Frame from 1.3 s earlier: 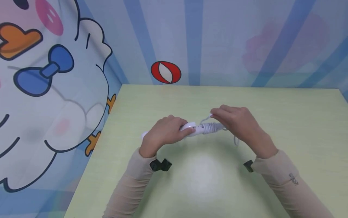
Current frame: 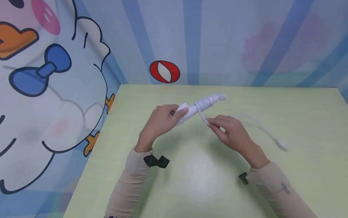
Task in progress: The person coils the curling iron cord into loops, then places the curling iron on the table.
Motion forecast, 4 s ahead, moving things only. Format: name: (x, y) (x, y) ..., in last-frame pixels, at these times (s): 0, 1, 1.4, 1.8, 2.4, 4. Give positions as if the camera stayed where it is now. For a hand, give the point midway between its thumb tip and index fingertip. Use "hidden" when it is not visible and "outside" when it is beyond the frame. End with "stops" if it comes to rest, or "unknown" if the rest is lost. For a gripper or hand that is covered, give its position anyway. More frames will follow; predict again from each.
white curling iron with cord: (186, 114) (198, 127) (200, 137) (199, 144) (193, 127) (197, 131)
left hand: (184, 114) (192, 128) (195, 137) (196, 143) (191, 129) (193, 129)

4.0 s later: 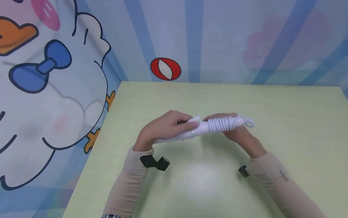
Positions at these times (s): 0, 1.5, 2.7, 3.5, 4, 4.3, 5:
white curling iron with cord: (198, 130) (192, 121) (193, 118) (200, 145) (196, 140) (193, 126) (190, 114)
left hand: (193, 127) (188, 122) (191, 115) (194, 143) (194, 138) (191, 126) (189, 113)

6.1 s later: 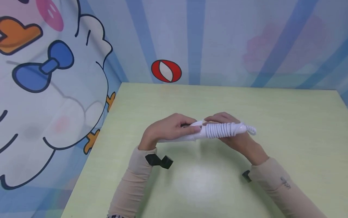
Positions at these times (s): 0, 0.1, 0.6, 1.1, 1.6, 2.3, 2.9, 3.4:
white curling iron with cord: (199, 133) (199, 134) (202, 139) (202, 140) stops
left hand: (196, 130) (196, 132) (200, 139) stops
right hand: (205, 126) (206, 127) (209, 130) (210, 133) stops

